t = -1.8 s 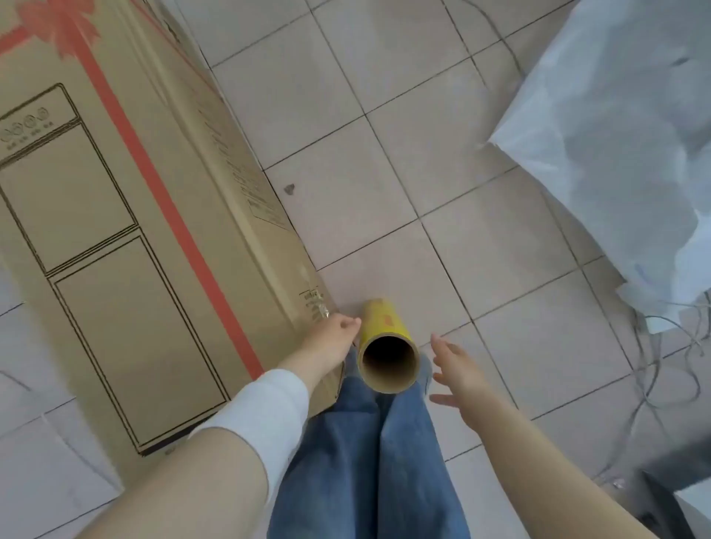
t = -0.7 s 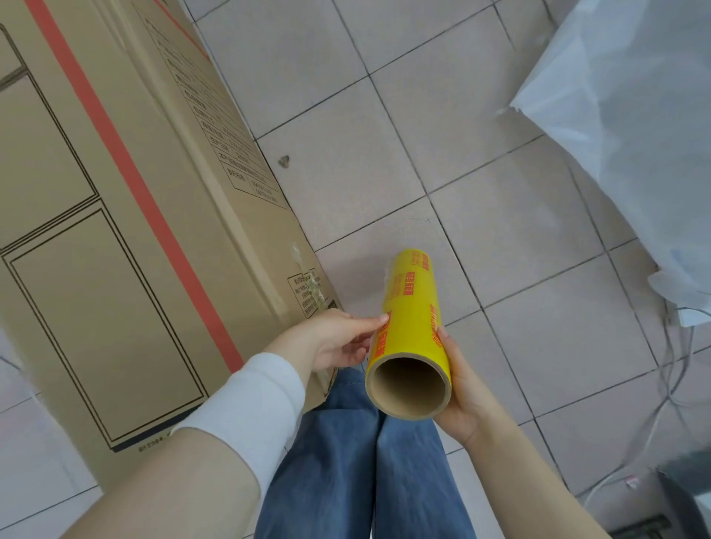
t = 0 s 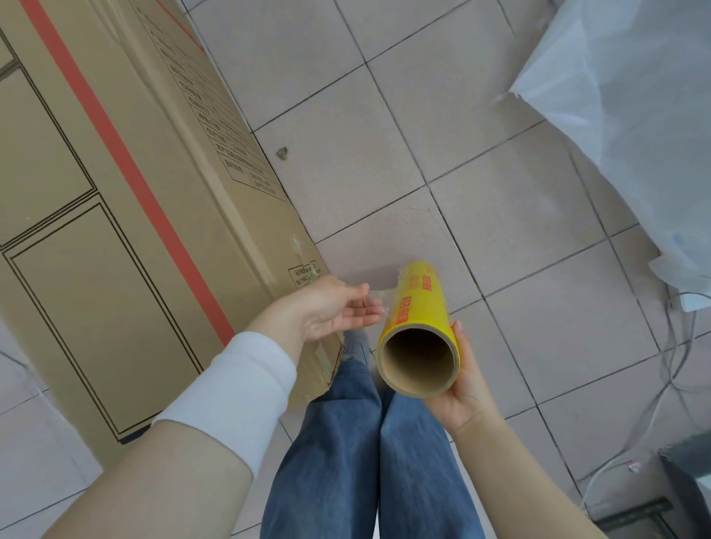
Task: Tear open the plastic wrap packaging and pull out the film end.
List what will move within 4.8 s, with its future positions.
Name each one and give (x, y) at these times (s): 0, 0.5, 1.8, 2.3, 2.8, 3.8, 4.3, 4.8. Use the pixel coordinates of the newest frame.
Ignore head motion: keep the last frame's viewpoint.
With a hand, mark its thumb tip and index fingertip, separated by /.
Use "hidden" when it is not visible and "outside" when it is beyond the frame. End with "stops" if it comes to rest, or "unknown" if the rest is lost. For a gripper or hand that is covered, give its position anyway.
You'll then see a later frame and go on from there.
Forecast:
yellow plastic wrap roll: (419, 322) (418, 331) (427, 309) (413, 308) (411, 301) (406, 303) (403, 300) (409, 311)
left hand: (372, 290)/(377, 301) (355, 321)/(358, 321) (418, 288)/(402, 297) (423, 266)/(415, 308) (399, 268)/(406, 292) (403, 290)/(411, 300) (399, 289)/(405, 297) (404, 293)/(415, 312)
right hand: (447, 319)/(408, 319) (438, 337)/(412, 346) (409, 339)/(443, 289) (408, 357)/(445, 268) (474, 286)/(458, 306) (428, 278)/(431, 289) (451, 276)/(443, 281) (478, 272)/(466, 287)

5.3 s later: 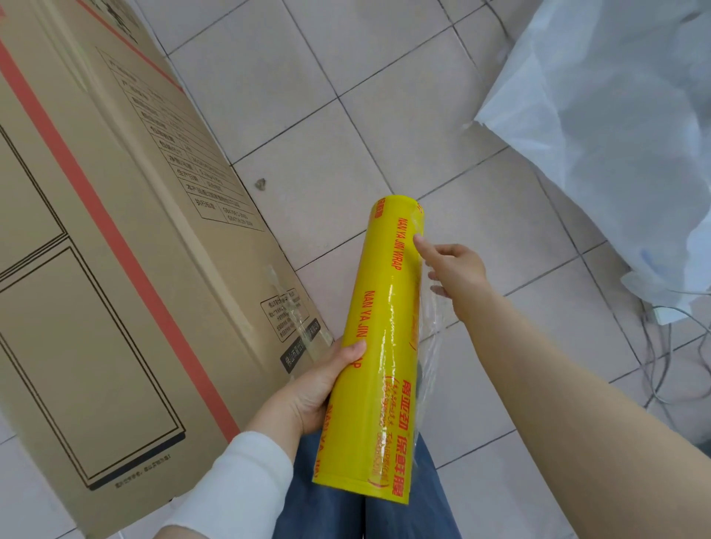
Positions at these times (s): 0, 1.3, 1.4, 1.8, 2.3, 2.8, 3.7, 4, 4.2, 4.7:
yellow plastic wrap roll: (380, 339) (367, 328) (366, 329) (364, 329) (367, 331) (392, 333) (384, 352) (392, 353) (398, 352) (406, 362)
left hand: (369, 359)/(382, 337) (342, 358)/(369, 340) (340, 360)/(368, 341) (336, 365)/(369, 349) (353, 347)/(376, 343) (384, 313)/(378, 316) (368, 338)/(380, 323) (372, 359)/(369, 355) (383, 357)/(385, 344) (394, 366)/(390, 366)
right hand: (416, 234)/(425, 249) (422, 225)/(420, 241) (417, 232)/(417, 247) (412, 243)/(409, 252) (442, 263)/(426, 275) (418, 338)/(382, 353) (395, 346)/(375, 366) (398, 345)/(390, 361) (401, 344)/(400, 355) (404, 359)/(411, 360)

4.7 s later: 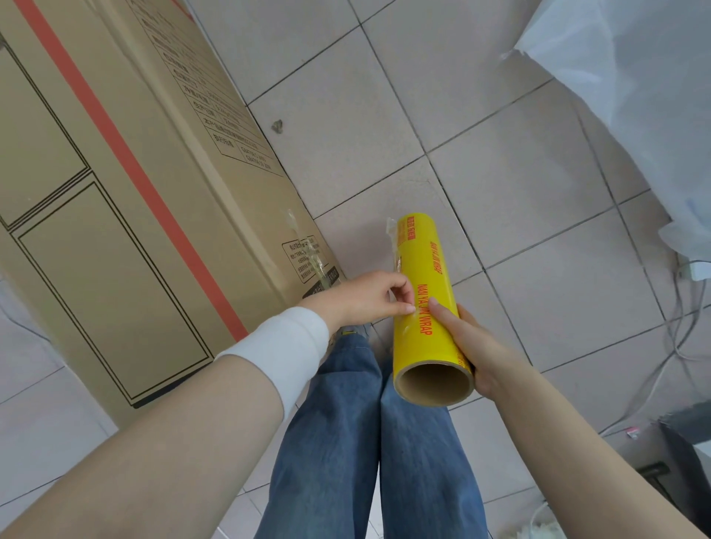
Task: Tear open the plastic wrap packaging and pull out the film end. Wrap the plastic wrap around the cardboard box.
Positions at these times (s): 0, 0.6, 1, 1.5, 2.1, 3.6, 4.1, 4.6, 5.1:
yellow plastic wrap roll: (427, 304) (424, 323) (391, 337) (361, 351) (348, 355) (342, 356) (353, 353) (352, 353) (345, 355)
left hand: (416, 306)/(412, 305) (359, 293)/(373, 284) (318, 306)/(318, 307) (299, 322)/(289, 317) (313, 331)/(316, 321) (333, 326)/(333, 329) (348, 291)/(341, 289) (352, 276)/(350, 279) (343, 264)/(342, 264)
right hand: (426, 299)/(432, 303) (437, 309)/(415, 331) (395, 329)/(391, 346) (361, 345)/(370, 359) (348, 352)/(361, 365) (341, 360)/(363, 364) (368, 323)/(370, 343) (368, 301)/(375, 305) (366, 309)/(375, 317)

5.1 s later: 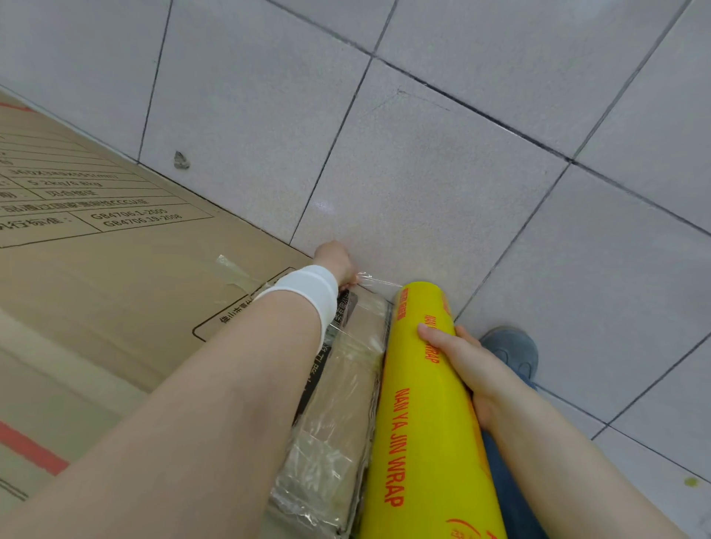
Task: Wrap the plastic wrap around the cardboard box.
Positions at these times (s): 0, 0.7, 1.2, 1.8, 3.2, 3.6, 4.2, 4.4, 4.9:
yellow plastic wrap roll: (425, 417) (423, 410) (420, 411) (419, 412) outside outside outside outside outside
left hand: (355, 279)/(354, 279) (358, 291)/(362, 287) (378, 307)/(386, 295) (374, 315)/(385, 307) outside outside outside outside outside
right hand: (416, 332)/(440, 328) (403, 326)/(436, 323) (402, 325)/(437, 323) (410, 326)/(447, 317) (430, 502)/(444, 514) outside/(480, 511) outside outside outside

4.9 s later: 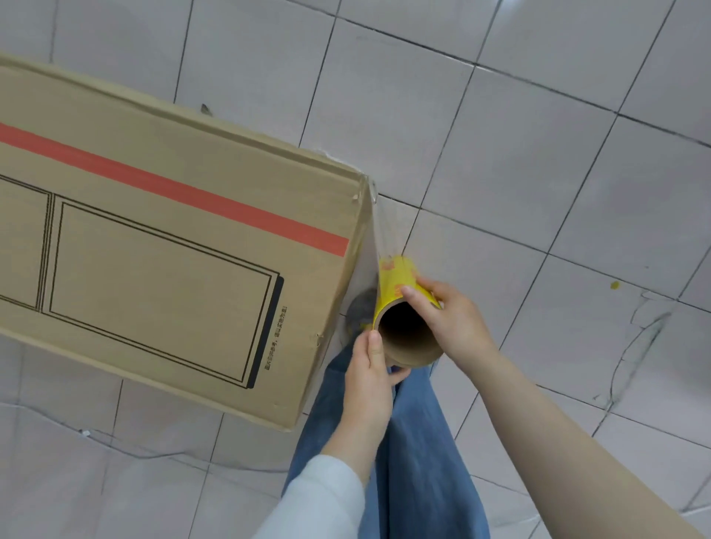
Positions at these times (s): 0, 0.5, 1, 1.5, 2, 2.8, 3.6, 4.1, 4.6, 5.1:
yellow plastic wrap roll: (404, 306) (405, 315) (399, 314) (401, 349) (372, 364) (342, 390) (329, 417) (316, 438) (291, 439) (265, 431)
left hand: (375, 327)/(384, 311) (385, 312)/(377, 306) (416, 280)/(423, 309) (384, 332)/(416, 340) (359, 357)/(392, 360) (354, 407)/(356, 413) (345, 440)/(345, 437) (340, 459)/(333, 446) (300, 460)/(296, 454) (270, 469)/(273, 458)
right hand: (401, 286)/(414, 274) (442, 304)/(397, 314) (429, 296)/(387, 311) (409, 321)/(397, 347) (385, 340)/(365, 354) (364, 364)/(362, 362) (349, 393)/(332, 396) (333, 404)/(321, 405) (311, 423)/(284, 421) (281, 433)/(259, 415)

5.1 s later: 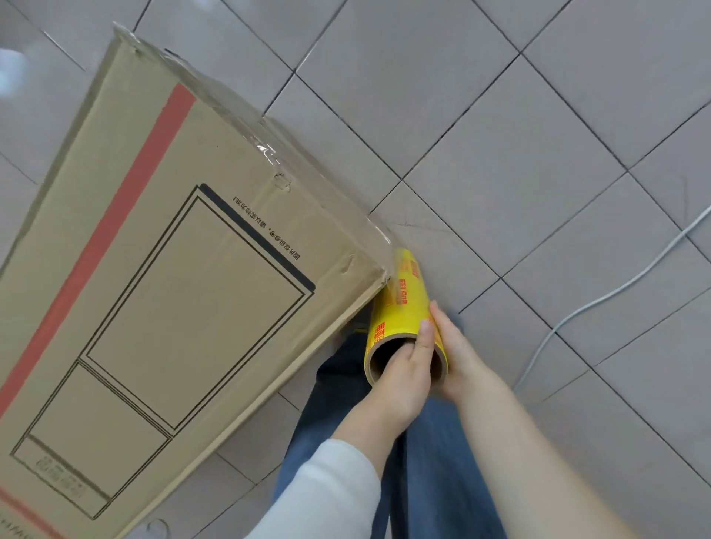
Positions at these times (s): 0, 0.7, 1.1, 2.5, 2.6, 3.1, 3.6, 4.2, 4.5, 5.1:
yellow plastic wrap roll: (404, 316) (377, 358) (363, 373) (316, 421) (319, 420) (299, 437) (284, 459) (262, 474) (258, 477) (238, 489)
left hand: (426, 317)/(437, 322) (385, 362)/(400, 368) (374, 383)/(387, 379) (300, 442)/(325, 438) (298, 443)/(325, 438) (290, 464)/(308, 459) (276, 482)/(297, 474) (258, 496)/(282, 487) (239, 490)/(273, 489) (227, 505)/(252, 503)
right hand: (421, 304)/(398, 323) (388, 334)/(372, 353) (386, 357)/(351, 369) (333, 395)/(330, 393) (340, 404)/(324, 406) (324, 422)/(316, 418) (304, 438)/(292, 435) (283, 457)/(263, 465) (279, 465)/(254, 458) (259, 483)/(233, 475)

